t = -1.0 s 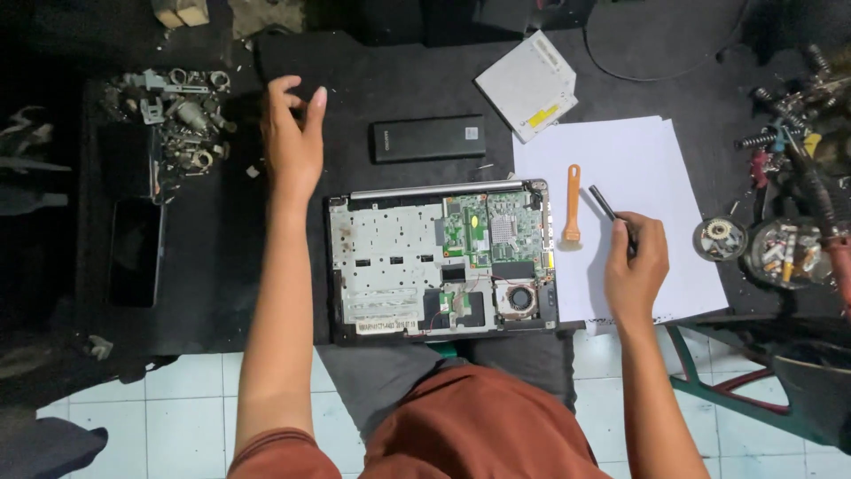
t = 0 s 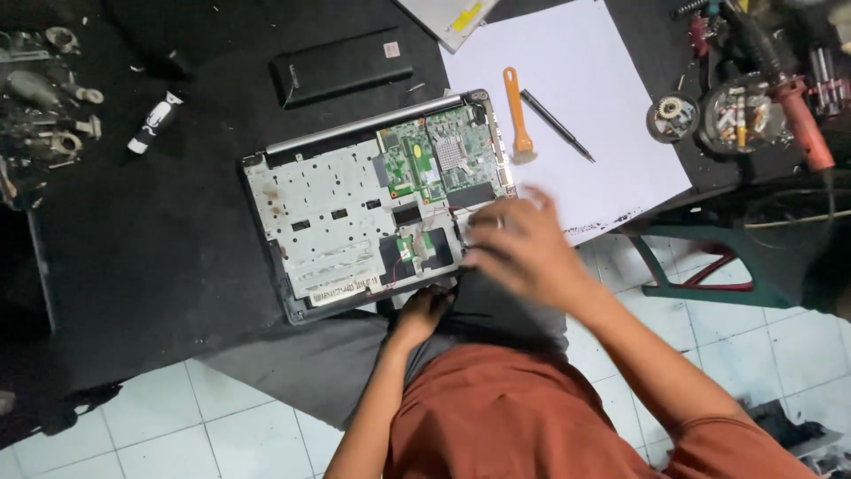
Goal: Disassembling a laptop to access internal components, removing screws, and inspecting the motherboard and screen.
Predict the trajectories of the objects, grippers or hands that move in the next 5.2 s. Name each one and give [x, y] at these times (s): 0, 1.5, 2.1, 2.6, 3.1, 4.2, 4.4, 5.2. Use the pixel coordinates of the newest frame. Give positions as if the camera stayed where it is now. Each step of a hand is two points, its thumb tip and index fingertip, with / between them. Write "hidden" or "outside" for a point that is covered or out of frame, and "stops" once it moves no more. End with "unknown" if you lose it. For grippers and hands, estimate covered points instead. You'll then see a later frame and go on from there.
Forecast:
Acer laptop with exposed motherboard: [382, 206] [382, 206] [382, 206] [386, 208] [389, 210] [366, 140] stops
left hand: [449, 294]/[448, 290] [314, 337]/[310, 326] [271, 343]/[266, 310] [267, 344]/[259, 310] [414, 322]/[406, 293] [419, 320]/[415, 270] [419, 321]/[416, 269] [277, 157]/[224, 140]
right hand: [467, 248]/[471, 230] [530, 260]/[535, 234] [527, 274]/[534, 236] [512, 244]/[508, 225] [513, 254]/[506, 224] unknown

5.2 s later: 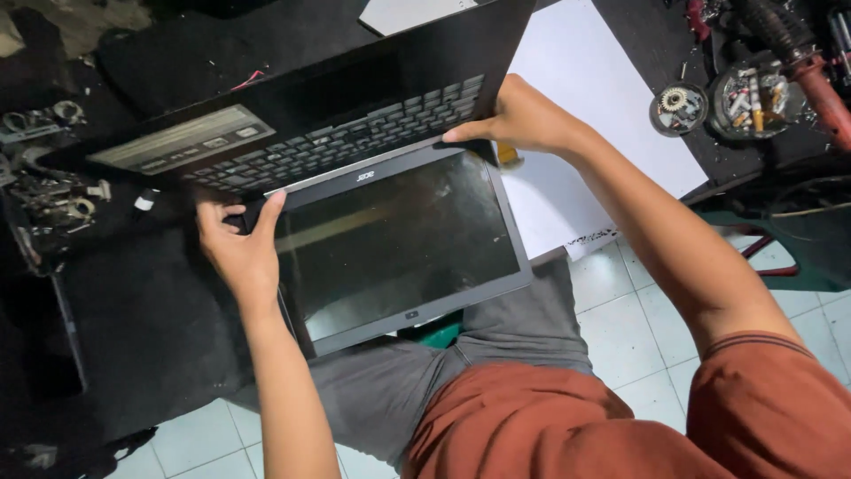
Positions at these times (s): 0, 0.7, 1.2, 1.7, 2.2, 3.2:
long silver hinge cover: [359, 164] [359, 164] [362, 168] [329, 201] [489, 353] [568, 112]
left hand: [278, 196]/[226, 187] [284, 206]/[262, 206] [281, 198]/[268, 207] [235, 248]/[224, 255] [386, 376]/[372, 385] outside
right hand: [449, 138]/[446, 96] [448, 137]/[442, 112] [449, 136]/[441, 106] [455, 137]/[447, 94] [541, 231]/[533, 236] [603, 157]/[606, 134]

